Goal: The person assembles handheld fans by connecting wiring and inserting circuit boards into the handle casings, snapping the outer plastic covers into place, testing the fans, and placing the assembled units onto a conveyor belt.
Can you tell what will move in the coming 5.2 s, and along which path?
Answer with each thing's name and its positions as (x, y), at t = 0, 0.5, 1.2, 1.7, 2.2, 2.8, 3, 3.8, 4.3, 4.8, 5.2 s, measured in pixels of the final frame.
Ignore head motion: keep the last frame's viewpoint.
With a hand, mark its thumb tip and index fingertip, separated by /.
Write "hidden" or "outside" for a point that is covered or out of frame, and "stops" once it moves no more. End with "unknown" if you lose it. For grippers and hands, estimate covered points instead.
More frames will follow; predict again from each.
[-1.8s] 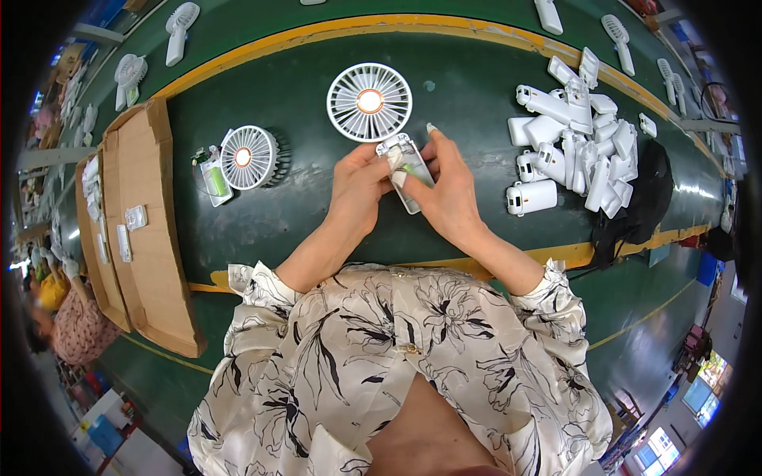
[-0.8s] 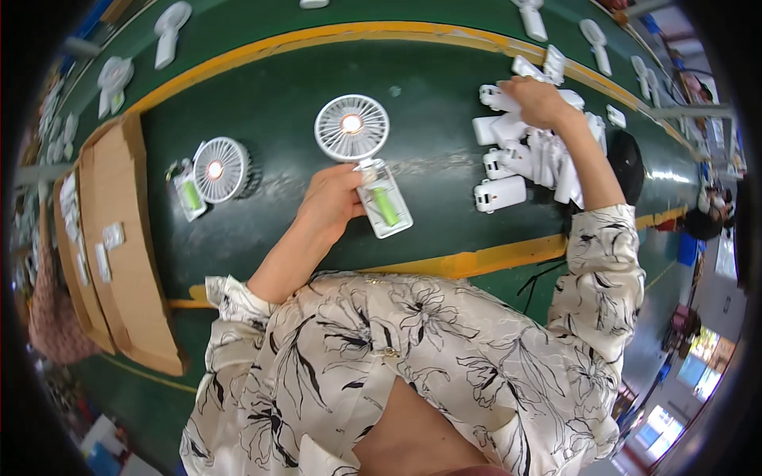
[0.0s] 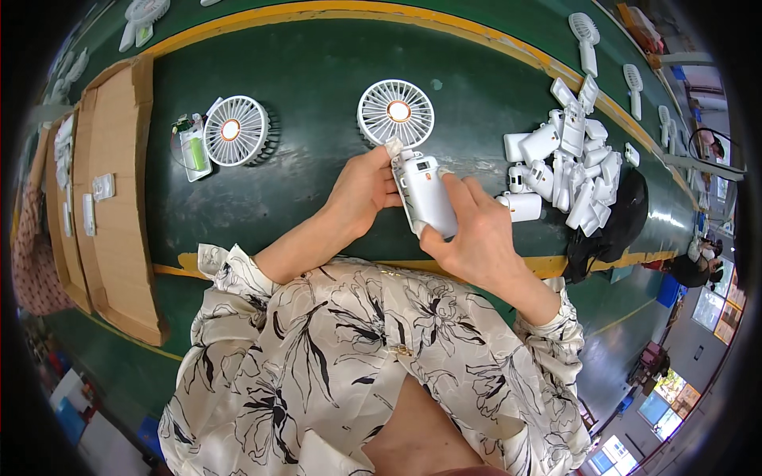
white handheld fan: (400, 131) (397, 132) (396, 126) (402, 122) (403, 126) outside (581, 26) stops
white plastic handle cover: (429, 194) (416, 188) (417, 186) (426, 184) (428, 187) outside outside stops
white handheld fan: (146, 14) (146, 14) (146, 14) (146, 14) (146, 14) (146, 14) (146, 14) outside outside (422, 137) (534, 184)
left hand: (394, 142)/(414, 155) (391, 140)/(416, 152) (405, 154)/(413, 154) (408, 158)/(417, 150) (412, 168)/(418, 155) (395, 159)/(401, 153) (397, 154)/(405, 149) outside outside (410, 180)/(378, 116) (406, 91)/(425, 53)
right hand: (435, 226)/(448, 181) (424, 217)/(435, 173) (414, 202)/(434, 168) (406, 191)/(406, 173) (408, 194)/(406, 181) (447, 10)/outside (417, 38)/(442, 8) (396, 93)/(417, 63) (396, 91)/(415, 63) (399, 142)/(422, 112) (476, 204)/(495, 155)

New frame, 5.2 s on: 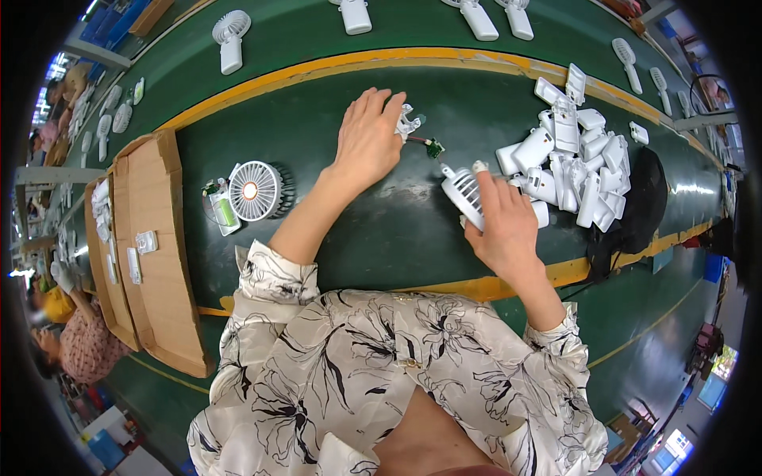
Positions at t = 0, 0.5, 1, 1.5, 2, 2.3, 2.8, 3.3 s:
white handheld fan: (468, 196) (493, 150) (420, 137) (399, 155) (377, 151) (369, 147) (401, 171) (382, 160)
left hand: (393, 131)/(400, 93) (383, 165)/(386, 150) (377, 184)/(377, 172) (401, 210)/(406, 188) (382, 175)/(391, 181) (374, 163)/(386, 171) (399, 195)/(410, 203) (383, 175)/(400, 177)
right hand: (477, 222)/(481, 173) (498, 177)/(543, 134) (461, 97)/(441, 99) (420, 101)/(418, 117) (441, 118)/(429, 114) (411, 189)/(410, 177) (411, 195)/(406, 188) (410, 213)/(412, 207)

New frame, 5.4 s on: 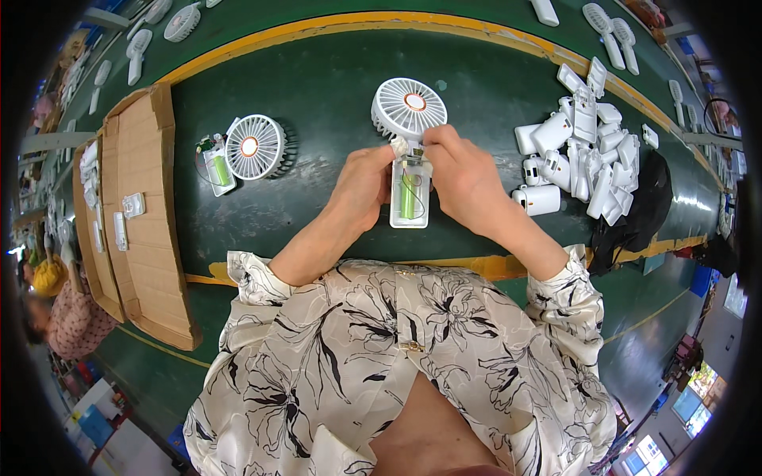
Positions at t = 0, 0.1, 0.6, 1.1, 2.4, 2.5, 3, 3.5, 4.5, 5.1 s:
white handheld fan: (410, 126) (410, 126) (409, 127) (412, 133) (381, 112) (384, 114) (403, 135) stops
white plastic handle cover: (556, 168) (556, 168) (556, 168) (556, 168) (556, 168) (556, 168) (556, 168) (565, 167) (523, 172) (414, 182)
left hand: (396, 141)/(414, 150) (398, 146)/(412, 156) (410, 163)/(417, 160) (409, 167)/(421, 169) (396, 144)/(405, 133) (397, 144)/(406, 134) (397, 165)/(408, 161) (397, 170)/(410, 165) (405, 167)/(417, 164) (394, 146)/(413, 154)
right hand: (440, 173)/(436, 160) (434, 175)/(435, 165) (429, 178)/(432, 172) (434, 177)/(436, 173) (424, 162)/(445, 117) (428, 168)/(445, 123) (421, 226)/(408, 196) (559, 189)/(556, 166) (516, 184)/(537, 137) (410, 202)/(437, 182)

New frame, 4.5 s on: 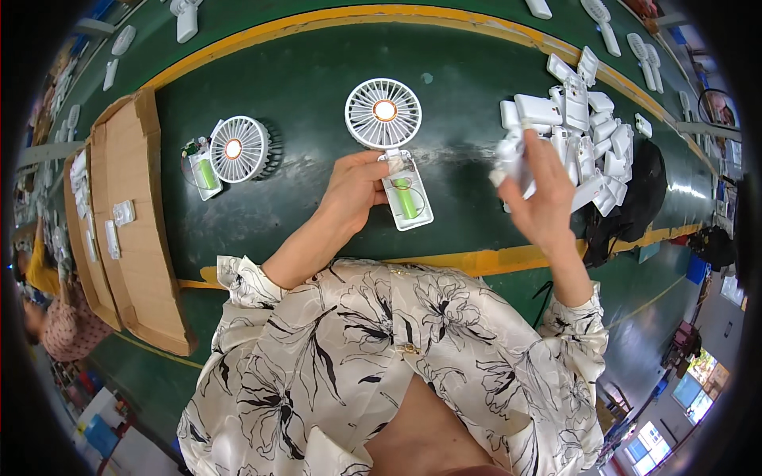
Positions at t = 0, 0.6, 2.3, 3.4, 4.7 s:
white handheld fan: (388, 132) (383, 132) (367, 113) (406, 74) (592, 8)
white plastic handle cover: (513, 164) (399, 178) (405, 173) (434, 134) (589, 25)
left hand: (392, 163)/(404, 159) (379, 142)/(400, 149) (383, 147)/(398, 124) (394, 141)/(399, 120) unknown
right hand: (505, 177)/(526, 128) (398, 198)/(424, 177) (384, 183)/(389, 158) (425, 148)/(420, 129) (402, 164)/(407, 134)

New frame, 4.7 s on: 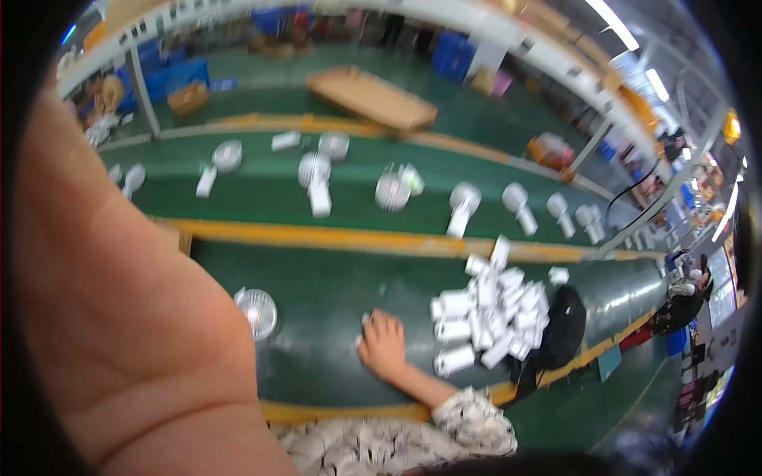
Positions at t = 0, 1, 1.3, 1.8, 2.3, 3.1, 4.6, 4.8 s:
white handheld fan: (392, 190) (392, 190) (392, 190) (392, 190) (442, 185) (357, 256) (419, 274) (426, 270)
white handheld fan: (225, 158) (225, 158) (225, 158) (264, 158) (275, 176) (222, 233) (231, 246) (231, 246)
left hand: (281, 267)/(154, 49) (410, 285)/(421, 262) (328, 252)/(330, 235) (253, 187)/(239, 187) (250, 198)/(248, 191) (188, 267)/(187, 255) (348, 335)/(350, 309) (357, 339)/(349, 320)
right hand: (364, 341)/(368, 321) (380, 341)/(382, 320) (376, 337)/(380, 317) (396, 307)/(404, 290) (434, 202)/(462, 200) (414, 257)/(429, 237) (424, 296)/(449, 271) (438, 282)/(452, 262)

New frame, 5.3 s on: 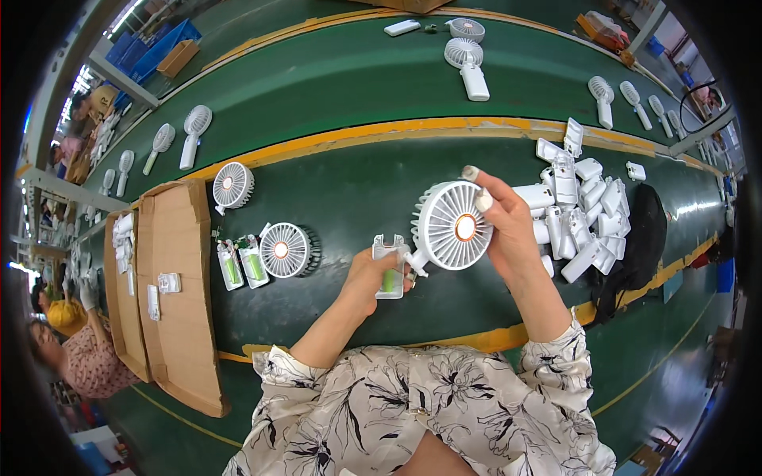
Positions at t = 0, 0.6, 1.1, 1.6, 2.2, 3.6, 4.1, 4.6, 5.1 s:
white handheld fan: (448, 228) (432, 233) (418, 228) (415, 230) (420, 234) (411, 231) stops
left hand: (399, 255)/(404, 253) (422, 275)/(427, 263) (415, 256)/(421, 253) (408, 256)/(419, 257) (411, 268)/(423, 265) (404, 249)/(419, 253) (405, 250)/(420, 254) (407, 250)/(419, 258) (418, 267)/(426, 268)
right hand: (477, 194)/(470, 173) (444, 181)/(438, 196) (441, 178)/(435, 185) (417, 265)/(417, 254) (422, 271)/(418, 262) (444, 263)/(436, 254) (443, 261)/(434, 254) (442, 269)/(433, 257) (438, 279)/(433, 266)

